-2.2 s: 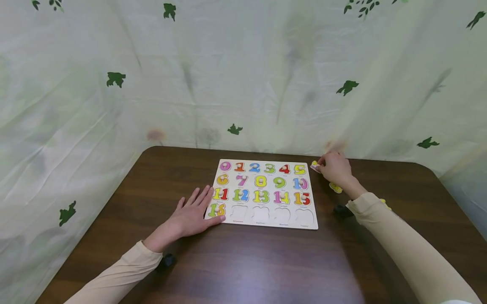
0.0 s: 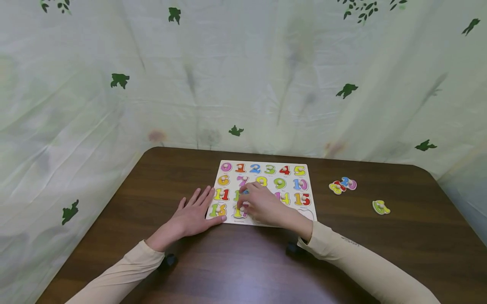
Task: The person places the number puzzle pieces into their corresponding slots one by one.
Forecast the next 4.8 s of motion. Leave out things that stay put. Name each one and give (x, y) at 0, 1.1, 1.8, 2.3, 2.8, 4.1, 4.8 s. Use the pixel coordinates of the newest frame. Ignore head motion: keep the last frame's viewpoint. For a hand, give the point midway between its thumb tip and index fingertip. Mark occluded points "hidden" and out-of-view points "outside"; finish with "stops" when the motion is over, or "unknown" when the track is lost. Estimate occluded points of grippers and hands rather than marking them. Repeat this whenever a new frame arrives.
red and yellow number 18 puzzle piece: (337, 187) (337, 187) (337, 187) (337, 187) (338, 186) (302, 199) (269, 212)
right hand: (234, 209) (255, 197) (312, 197) (336, 190) (332, 189) (298, 199) (263, 210)

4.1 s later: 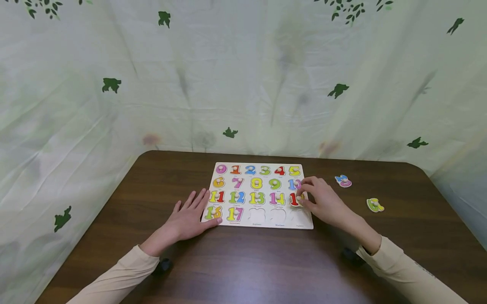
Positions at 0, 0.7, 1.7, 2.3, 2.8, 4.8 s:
red and yellow number 18 puzzle piece: (297, 199) (264, 212) (257, 215) stops
yellow and green number 19 puzzle piece: (375, 205) (375, 205) (375, 205) (375, 205) (375, 205) (336, 201)
right hand: (292, 199) (258, 211) (270, 206) (312, 202) (351, 204) (330, 202)

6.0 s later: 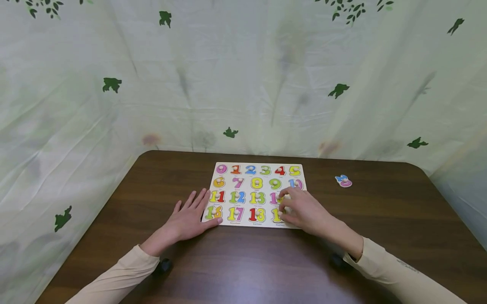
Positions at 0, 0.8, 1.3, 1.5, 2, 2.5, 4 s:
right hand: (273, 215) (296, 208) (329, 194) (336, 187) (337, 182) (334, 181) unknown

